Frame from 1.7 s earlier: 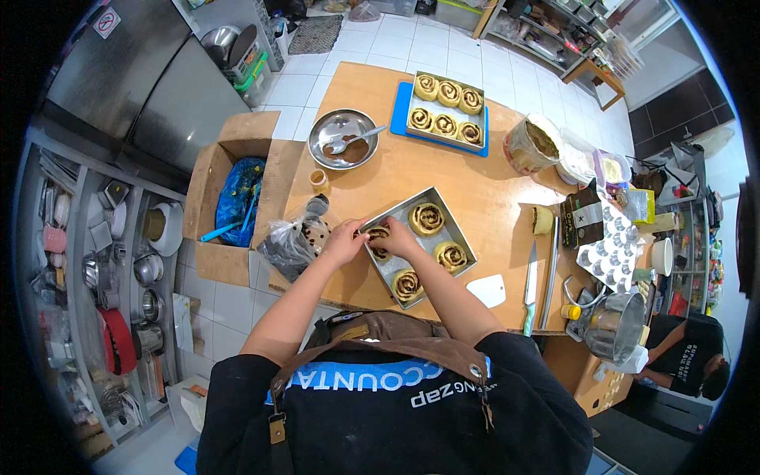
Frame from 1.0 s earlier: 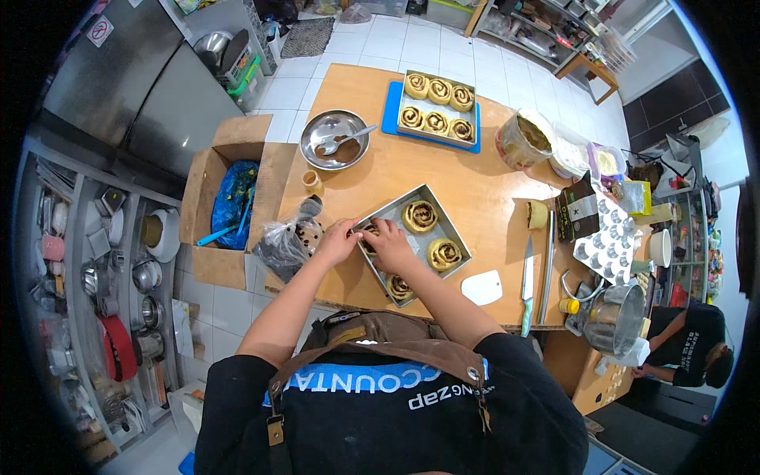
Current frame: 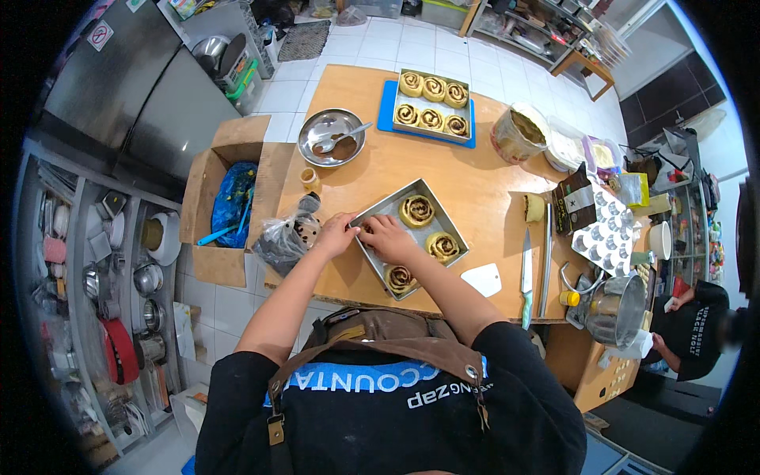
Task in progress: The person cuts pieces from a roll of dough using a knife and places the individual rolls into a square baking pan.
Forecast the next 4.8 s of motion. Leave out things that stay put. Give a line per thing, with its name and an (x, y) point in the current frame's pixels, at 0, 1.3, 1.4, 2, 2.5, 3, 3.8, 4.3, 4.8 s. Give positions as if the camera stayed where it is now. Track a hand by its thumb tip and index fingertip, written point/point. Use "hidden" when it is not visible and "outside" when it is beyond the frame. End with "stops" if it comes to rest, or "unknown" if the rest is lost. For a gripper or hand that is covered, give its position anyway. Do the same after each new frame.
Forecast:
raw cinnamon roll: (369, 235) hidden hidden (369, 232) (369, 232) (369, 232) (378, 234) (386, 237) (386, 237)
left hand: (357, 230)/(358, 213) (384, 247)/(390, 240) (383, 247)/(390, 239) (422, 246)/(431, 207) (407, 281)/(408, 271) (403, 290)/(420, 273) (388, 245)/(390, 235) (428, 266)/(445, 233) (420, 240)/(422, 202)
right hand: (375, 249)/(359, 231) (423, 237)/(426, 235) (424, 237)/(426, 233) (457, 230)/(458, 228) (451, 251)/(458, 251) (449, 250)/(456, 250) (450, 248)/(456, 250) (451, 247)/(466, 241) (449, 248)/(462, 241)

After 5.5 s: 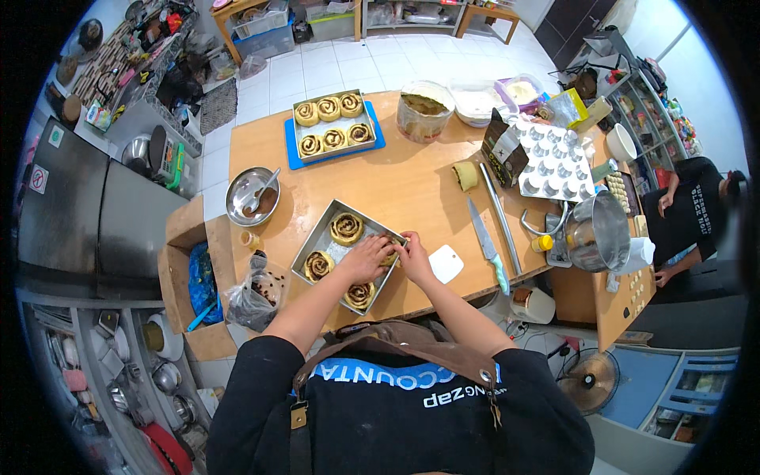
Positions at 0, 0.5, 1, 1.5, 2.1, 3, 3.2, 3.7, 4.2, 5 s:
left hand: (384, 268)/(391, 243) (361, 247)/(363, 229) (386, 266)/(393, 247) (384, 270)/(395, 247) (359, 252)/(350, 219) (323, 279)/(334, 254) (330, 274)/(330, 250) (334, 281)/(340, 250) (330, 274)/(339, 250) (262, 321)/(241, 305)
right hand: (396, 246)/(404, 237) (396, 247)/(403, 237) (397, 246)/(404, 236) (397, 245)/(404, 236) (397, 246)/(403, 236) (396, 245)/(403, 235) (398, 243)/(404, 234) (398, 243)/(405, 234) (398, 241)/(404, 232) (334, 272)/(314, 269)

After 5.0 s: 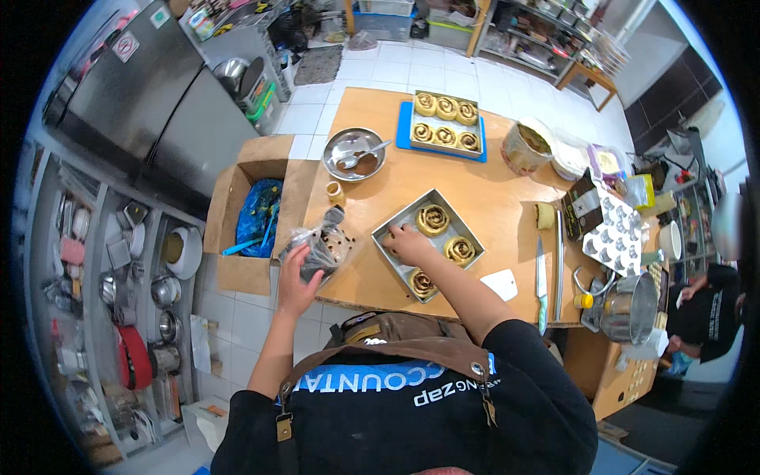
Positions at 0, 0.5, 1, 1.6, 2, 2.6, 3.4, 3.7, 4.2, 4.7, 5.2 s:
left hand: (320, 273)/(307, 248) (319, 284)/(306, 262) (321, 288)/(312, 265) (322, 293)/(310, 270) unknown
right hand: (400, 255)/(382, 245) (392, 255)/(383, 244) (392, 251)/(393, 247) (401, 244)/(397, 232) (395, 262)/(386, 236) (395, 230)/(400, 220) (434, 228)/(417, 221) (434, 226)/(417, 222) (435, 228)/(417, 221) (436, 240)/(409, 216) (426, 233)/(410, 220)

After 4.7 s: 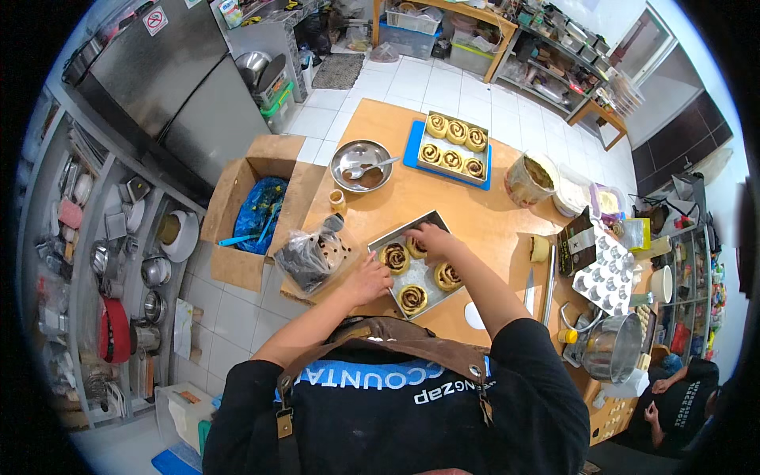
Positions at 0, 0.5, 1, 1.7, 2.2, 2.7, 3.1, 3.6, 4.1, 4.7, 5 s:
left hand: (387, 291)/(387, 287) (385, 292)/(386, 287) (387, 292)/(387, 287) (396, 290)/(400, 267) (395, 279)/(399, 253) (401, 279)/(406, 253) (399, 273)/(399, 257) (401, 270)/(400, 256) (401, 269)/(403, 255) (399, 273)/(404, 259) (430, 284)/(428, 256)
right hand: (430, 261)/(406, 234) (421, 253)/(407, 238) (423, 257)/(414, 228) (437, 249)/(439, 231) (417, 260)/(412, 232) (441, 283)/(437, 267) (444, 276)/(442, 264) (442, 280)/(436, 265) (431, 289)/(436, 257) (439, 283)/(427, 268) (456, 276)/(456, 265)

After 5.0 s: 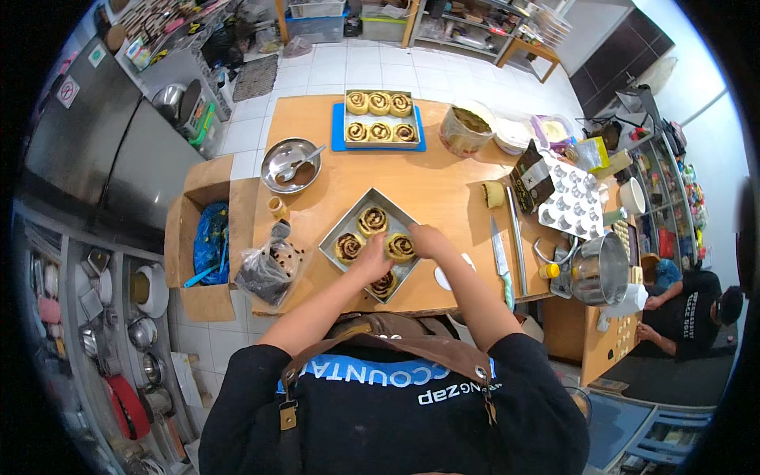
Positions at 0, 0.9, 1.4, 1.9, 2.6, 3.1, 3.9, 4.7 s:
left hand: (394, 260)/(384, 233) (393, 266)/(413, 252) (402, 263)/(414, 248) (406, 263)/(416, 245) (377, 297)/(392, 278) (382, 301)/(396, 277) (386, 297)/(392, 277) (373, 295)/(379, 260)

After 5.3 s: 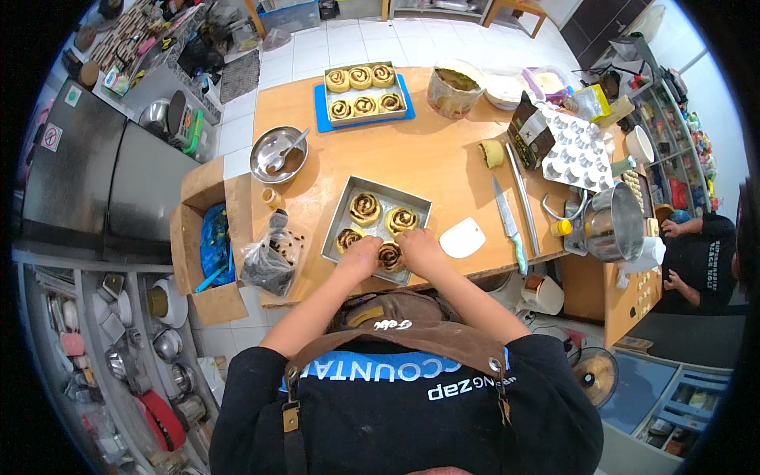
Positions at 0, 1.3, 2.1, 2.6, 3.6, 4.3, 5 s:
square metal baking pan with four rolls: (376, 229) (376, 229) (376, 229) (378, 230) (374, 195) stops
metal baking pan with six rolls: (363, 94) (363, 94) (363, 94) (363, 94) (363, 93) (396, 107) (365, 189)
raw cinnamon roll: (389, 255) (392, 253) (389, 252) (396, 231) (396, 231) (396, 231) hidden
left hand: (377, 258)/(380, 245) (401, 287)/(397, 252) (387, 285)/(380, 258) (330, 244)/(323, 242) (314, 252)/(304, 247) (308, 267)/(298, 261) (333, 247)/(325, 241)
right hand: (402, 250)/(401, 245) (429, 237)/(428, 235) (400, 265)/(399, 261) (412, 252)/(419, 262) (402, 105)/(407, 107) (440, 127)/(436, 128) (418, 180)/(425, 184)

